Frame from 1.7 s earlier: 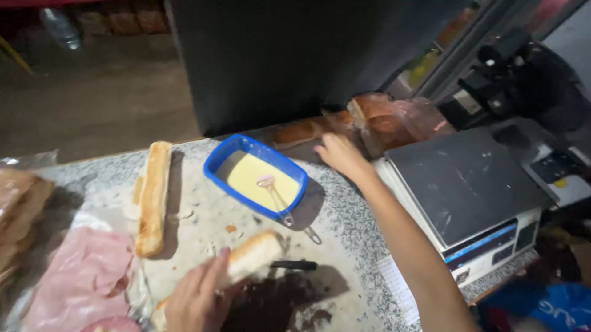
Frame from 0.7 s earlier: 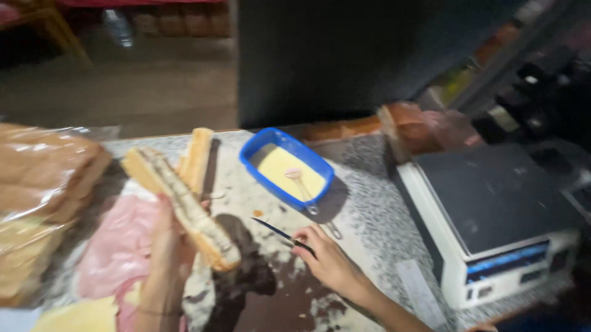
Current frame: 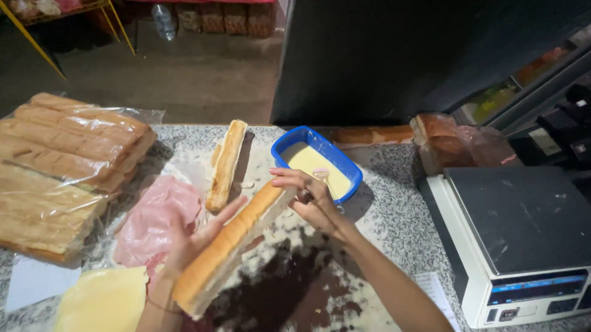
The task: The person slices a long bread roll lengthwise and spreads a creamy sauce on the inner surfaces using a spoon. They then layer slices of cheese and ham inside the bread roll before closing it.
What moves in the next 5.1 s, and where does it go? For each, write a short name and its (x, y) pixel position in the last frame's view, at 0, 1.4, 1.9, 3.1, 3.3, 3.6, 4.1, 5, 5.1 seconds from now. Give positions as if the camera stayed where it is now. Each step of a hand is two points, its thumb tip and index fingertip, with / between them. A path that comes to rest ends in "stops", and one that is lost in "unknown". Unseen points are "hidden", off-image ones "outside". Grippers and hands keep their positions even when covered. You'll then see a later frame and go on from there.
long bread roll: (235, 246) (244, 224) (254, 227) (262, 223) (259, 219) (260, 217) stops
black-handled knife: (303, 195) (267, 209) (262, 189) (278, 219) (285, 239) (275, 223) (290, 219) (291, 242) (289, 243)
left hand: (170, 209)/(250, 201) (208, 178)/(244, 178) (242, 167)/(266, 166) (240, 169)/(232, 156) (234, 166)/(230, 156) (236, 164)/(224, 160) (257, 202)/(271, 201) (257, 200)/(275, 205) (253, 201)/(269, 205)
right hand: (284, 199)/(275, 184) (275, 231)/(273, 211) (263, 200)/(258, 191) (275, 229)/(271, 210) (289, 252)/(285, 232) (275, 233)/(272, 219) (286, 227)/(281, 217) (287, 248)/(284, 234) (284, 247)/(282, 236)

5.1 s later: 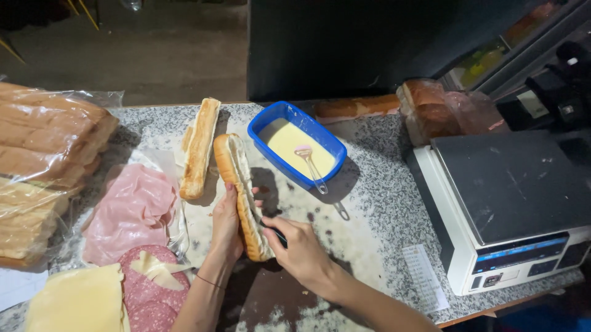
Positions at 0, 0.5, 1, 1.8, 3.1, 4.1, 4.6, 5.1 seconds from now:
long bread roll: (243, 197) (242, 195) (241, 196) (238, 196) (249, 218) (253, 215) (247, 209) (245, 211)
black-handled knife: (267, 227) (273, 240) (287, 257) (277, 261) (331, 285) stops
pink basting brush with clear handle: (312, 169) (312, 169) (312, 169) (312, 169) (312, 169) (312, 169) (316, 148) (327, 147)
left hand: (229, 184)/(248, 187) (229, 181)/(254, 185) (224, 181)/(247, 182) (220, 185)/(237, 180) (242, 219)/(227, 200) (283, 210)/(251, 181) (317, 240)/(277, 196) (311, 284)/(280, 213)
right hand: (264, 231)/(262, 219) (268, 245)/(263, 230) (290, 275)/(285, 257) (277, 272)/(274, 256) (273, 263)/(277, 241) (300, 205)/(303, 178) (309, 154)/(306, 147) (335, 147)/(330, 145)

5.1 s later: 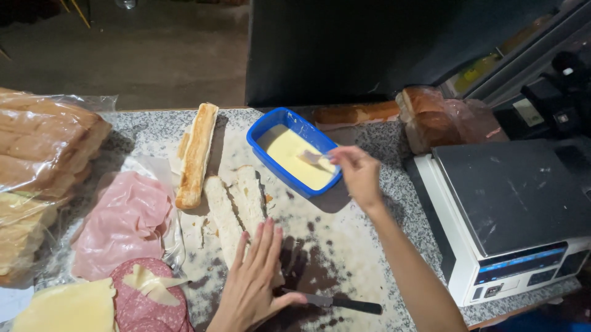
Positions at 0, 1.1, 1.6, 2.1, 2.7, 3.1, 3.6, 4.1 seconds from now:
pink basting brush with clear handle: (327, 158) (280, 220) (259, 160) (282, 246) (318, 169) (353, 154) (297, 226) (278, 257)
left hand: (311, 301)/(279, 228) (277, 303)/(227, 236) (275, 302)/(228, 238) (276, 302)/(228, 237) (280, 287)/(241, 237) (281, 287)/(239, 235) (279, 289)/(231, 237) (280, 287)/(231, 238)
right hand: (335, 158)/(330, 156) (279, 225)/(274, 221) (259, 153)/(256, 154) (280, 250)/(274, 248) (321, 166)/(315, 164) (382, 150)/(379, 152) (303, 201)/(299, 208) (275, 273)/(274, 280)

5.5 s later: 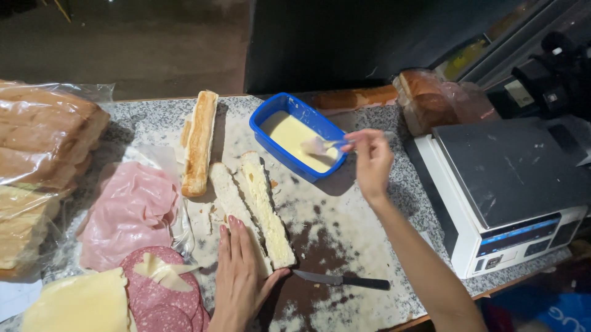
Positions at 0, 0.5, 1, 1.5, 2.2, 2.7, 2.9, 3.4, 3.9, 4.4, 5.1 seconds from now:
pink basting brush with clear handle: (336, 143) (355, 157) (307, 208) (296, 185) (279, 189) (266, 184) (284, 216) (317, 146) (348, 129) (277, 154) (273, 159)
right hand: (358, 134)/(352, 135) (387, 146)/(380, 147) (320, 181)/(312, 188) (308, 161)/(301, 167) (288, 164)/(279, 176) (273, 195)/(263, 189) (288, 225)/(287, 221) (312, 147)/(310, 143) (380, 124)/(372, 123) (296, 147)/(291, 148) (277, 168)/(275, 160)

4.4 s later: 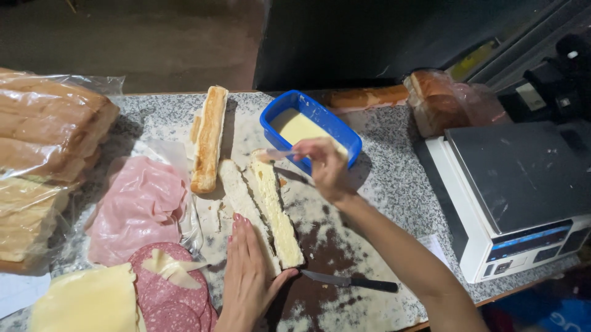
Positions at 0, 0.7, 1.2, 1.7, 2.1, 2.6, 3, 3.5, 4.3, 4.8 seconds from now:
pink basting brush with clear handle: (288, 153) (284, 158) (278, 161) (312, 193) (322, 148) (356, 129) (285, 143) (272, 215) (243, 174) (246, 176)
left hand: (299, 271)/(248, 222) (300, 271)/(248, 223) (299, 274)/(247, 222) (297, 270)/(238, 223) (297, 275)/(240, 223) (291, 281)/(239, 223) (291, 278)/(243, 226) (293, 279)/(240, 225) (292, 271)/(238, 223) (294, 273)/(241, 224)
right hand: (308, 146)/(302, 147) (288, 167)/(287, 158) (275, 170)/(276, 163) (368, 186)/(331, 190) (322, 146)/(317, 143) (389, 121)/(382, 122) (315, 121)/(306, 125) (281, 202)/(274, 204) (251, 178)/(236, 173) (253, 181)/(240, 178)

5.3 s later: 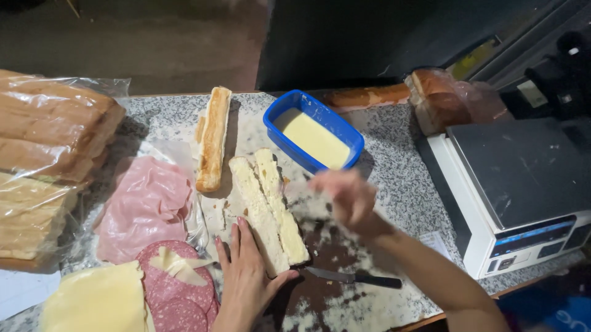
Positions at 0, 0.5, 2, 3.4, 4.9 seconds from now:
pink basting brush with clear handle: (312, 187) (327, 133) (262, 163) (272, 219) (336, 146)
left hand: (298, 274)/(242, 223) (298, 275)/(243, 222) (296, 274)/(245, 224) (295, 277)/(244, 224) (283, 271)/(237, 221)
right hand: (337, 191)/(330, 202) (339, 123)/(330, 124) (265, 154)/(263, 151) (282, 228)/(268, 228) (369, 127)/(361, 128)

